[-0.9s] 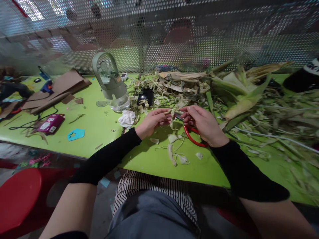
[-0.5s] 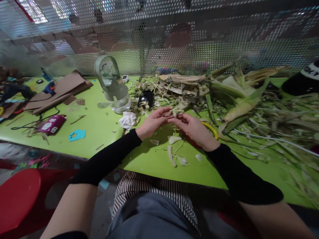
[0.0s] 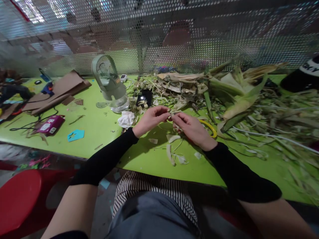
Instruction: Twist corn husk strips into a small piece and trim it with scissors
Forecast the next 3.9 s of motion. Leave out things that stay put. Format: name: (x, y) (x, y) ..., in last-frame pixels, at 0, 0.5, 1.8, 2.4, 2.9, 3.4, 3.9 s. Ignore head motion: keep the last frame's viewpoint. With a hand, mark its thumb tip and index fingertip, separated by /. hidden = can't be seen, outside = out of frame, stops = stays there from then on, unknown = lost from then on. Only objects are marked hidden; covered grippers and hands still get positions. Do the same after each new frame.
small twisted corn husk piece: (171, 116) (171, 115) (180, 111) (181, 109) (180, 109) (181, 113) (177, 114)
left hand: (171, 114)/(170, 113) (169, 116)/(168, 118) (178, 112)/(175, 114) (179, 112)/(177, 112) (178, 110)/(178, 110) (181, 113)/(178, 113) (179, 114)/(175, 114)
right hand: (168, 116)/(172, 124) (166, 118)/(169, 123) (178, 111)/(178, 110) (179, 110)/(180, 110) (181, 109)/(181, 111) (183, 109)/(185, 113) (179, 112)/(184, 118)

